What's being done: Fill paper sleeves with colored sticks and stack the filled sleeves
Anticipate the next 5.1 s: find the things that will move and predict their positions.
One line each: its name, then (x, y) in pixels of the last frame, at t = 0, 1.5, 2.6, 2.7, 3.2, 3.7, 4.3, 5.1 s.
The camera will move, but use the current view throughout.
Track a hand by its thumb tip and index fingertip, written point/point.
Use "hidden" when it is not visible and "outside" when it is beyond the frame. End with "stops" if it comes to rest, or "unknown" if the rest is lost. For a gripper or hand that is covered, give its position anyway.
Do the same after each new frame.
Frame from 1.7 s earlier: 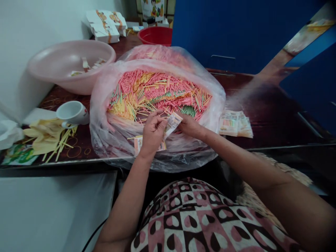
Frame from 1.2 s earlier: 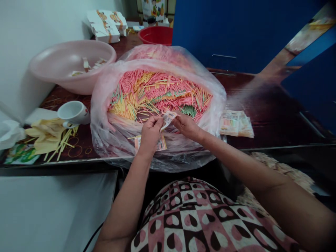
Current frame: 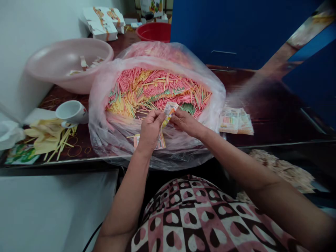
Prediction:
printed sleeve: (169, 113) (167, 141) (165, 143) (164, 143) (164, 142) (153, 125) (162, 125) (172, 124)
bunch of colored sticks: hidden (170, 110) (165, 110) (167, 108) (173, 110) (170, 115) (183, 109) (186, 105)
left hand: (166, 111)/(163, 118) (163, 137)/(163, 140) (160, 138)/(161, 142) (160, 138)/(160, 142) (160, 137)/(160, 140) (152, 122)/(148, 125) (158, 123)/(153, 124) (167, 120)/(161, 123)
right hand: (167, 114)/(173, 121) (168, 113)/(173, 117) (160, 113)/(164, 117) (161, 109)/(167, 117) (163, 111)/(170, 118) (159, 113)/(167, 121) (168, 107)/(169, 117) (192, 79)/(165, 88)

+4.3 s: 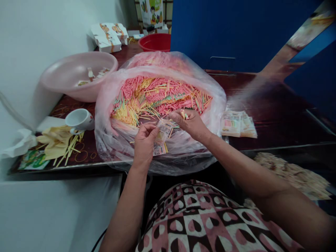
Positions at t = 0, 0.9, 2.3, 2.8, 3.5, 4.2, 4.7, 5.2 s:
printed sleeve: (164, 130) (173, 129) (177, 125) (241, 112) (232, 121) stops
printed sleeve: (156, 148) (156, 148) (156, 148) (156, 148) (157, 148) (166, 145) (160, 148) (151, 139)
left hand: (160, 128)/(155, 129) (168, 125)/(163, 128) (176, 127)/(171, 120) (155, 133)/(150, 127) (155, 142)/(155, 144) (166, 143)/(162, 133) (158, 139)/(160, 138) (147, 137)/(149, 140)
right hand: (168, 114)/(170, 122) (191, 87)/(165, 95) (173, 122)/(172, 124) (239, 110)/(236, 104) (198, 123)/(192, 121) (170, 139)/(173, 145) (159, 136)/(171, 144) (139, 118)/(131, 116)

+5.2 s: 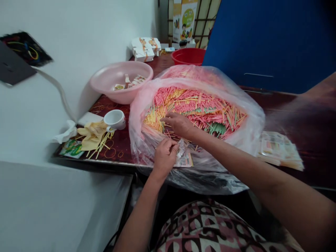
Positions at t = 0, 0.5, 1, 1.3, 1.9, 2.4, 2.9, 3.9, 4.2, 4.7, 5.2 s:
printed sleeve: (181, 148) (181, 148) (181, 149) (181, 148) (184, 144) (194, 145) (194, 145) (197, 143) (197, 148) (199, 146) (202, 136)
bunch of yellow sticks: hidden hidden (162, 114) (175, 111) (202, 119) (216, 123) (213, 126) (200, 137) hidden hidden hidden
left hand: (177, 145)/(178, 149) (176, 146)/(178, 148) (175, 146)/(178, 149) (176, 146)/(178, 148) (183, 141)/(175, 140) (193, 141)/(185, 142) (192, 141)/(184, 142) (195, 139)/(186, 141) (197, 141)/(187, 143) (201, 142)/(191, 142) (202, 141)/(192, 134)
right hand: (168, 124)/(160, 121) (161, 124)/(156, 123) (163, 121)/(161, 122) (171, 115)/(171, 119) (196, 117)/(192, 123) (216, 118)/(200, 123) (216, 118)/(203, 123) (207, 121)/(192, 125) (201, 123)/(187, 128) (216, 120)/(200, 118) (203, 137)/(198, 123)

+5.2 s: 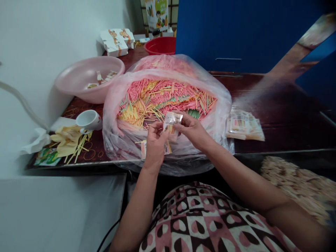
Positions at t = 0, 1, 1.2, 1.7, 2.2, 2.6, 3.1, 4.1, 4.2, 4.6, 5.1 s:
printed sleeve: (172, 125) (238, 118) (240, 120) (237, 122) stops
printed sleeve: (158, 148) (158, 148) (158, 148) (161, 147) (164, 143) (159, 142) (159, 140) (158, 140) (158, 140) (154, 137) (160, 135)
bunch of yellow sticks: hidden hidden hidden hidden hidden hidden hidden (136, 104) (140, 99) (163, 118) (176, 108)
left hand: (170, 130)/(162, 125) (159, 142)/(158, 144) (160, 142)/(160, 142) (157, 140)/(157, 144) (164, 140)/(160, 130) (157, 136)/(160, 133) (155, 138)/(156, 142) (154, 138)/(157, 138) (153, 138)/(156, 138) (149, 134)/(147, 135) (158, 134)/(152, 134)
right hand: (170, 126)/(167, 114) (242, 114)/(239, 106) (241, 117)/(246, 104) (176, 134)/(175, 138) (167, 136)/(168, 140) (156, 132)/(169, 139) (147, 110)/(140, 111) (136, 104)/(135, 107) (138, 102)/(140, 105) (161, 121)/(162, 124) (172, 103)/(172, 107)

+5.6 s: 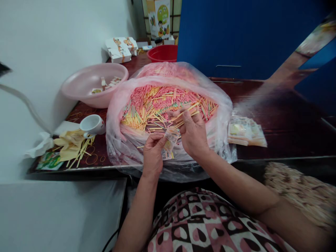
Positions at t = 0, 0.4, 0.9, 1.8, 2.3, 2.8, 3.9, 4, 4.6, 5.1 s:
printed sleeve: (170, 139) (166, 141) (167, 139) (169, 141) (177, 132) (183, 132) (238, 127) (242, 126) stops
printed sleeve: (165, 153) (165, 153) (165, 153) (165, 153) (165, 153) (165, 153) (165, 153) (165, 153) (164, 150) (162, 145)
bunch of yellow sticks: (186, 115) (184, 124) (188, 124) hidden hidden hidden hidden hidden hidden hidden
left hand: (167, 136)/(162, 137) (165, 136)/(160, 137) (165, 135)/(161, 138) (168, 133)/(163, 135) (177, 135)/(172, 134) (179, 134)/(174, 137) (161, 147)/(160, 147) (162, 147)/(161, 146) (160, 145)/(158, 149) (161, 144)/(159, 139)
right hand: (185, 109)/(180, 113) (185, 122)/(182, 123) (191, 123)/(187, 124) (172, 125)/(165, 120) (174, 129)/(175, 131) (184, 126)/(184, 131) unknown

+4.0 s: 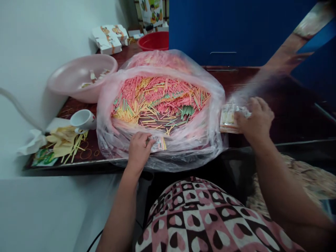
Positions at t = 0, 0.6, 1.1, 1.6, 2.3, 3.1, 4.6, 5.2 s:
printed sleeve: (155, 144) (154, 143) (150, 137) (144, 134) (147, 136) (144, 135) (151, 130) (152, 127)
bunch of yellow sticks: hidden hidden hidden hidden (125, 112) (141, 107) (160, 115) hidden
left hand: (153, 139)/(153, 138) (150, 138)/(149, 142) (150, 136)/(149, 131) (141, 133)/(142, 135) (143, 136)/(146, 138) (141, 134)/(142, 135) (148, 129)/(146, 132) (148, 126)/(145, 129)
right hand: (236, 110)/(244, 100) (159, 136)/(164, 141) (153, 134)/(155, 136) (140, 120)/(149, 128) (128, 117)/(125, 118) (137, 109)/(140, 114) (156, 113)/(152, 116) (154, 124)/(156, 124)

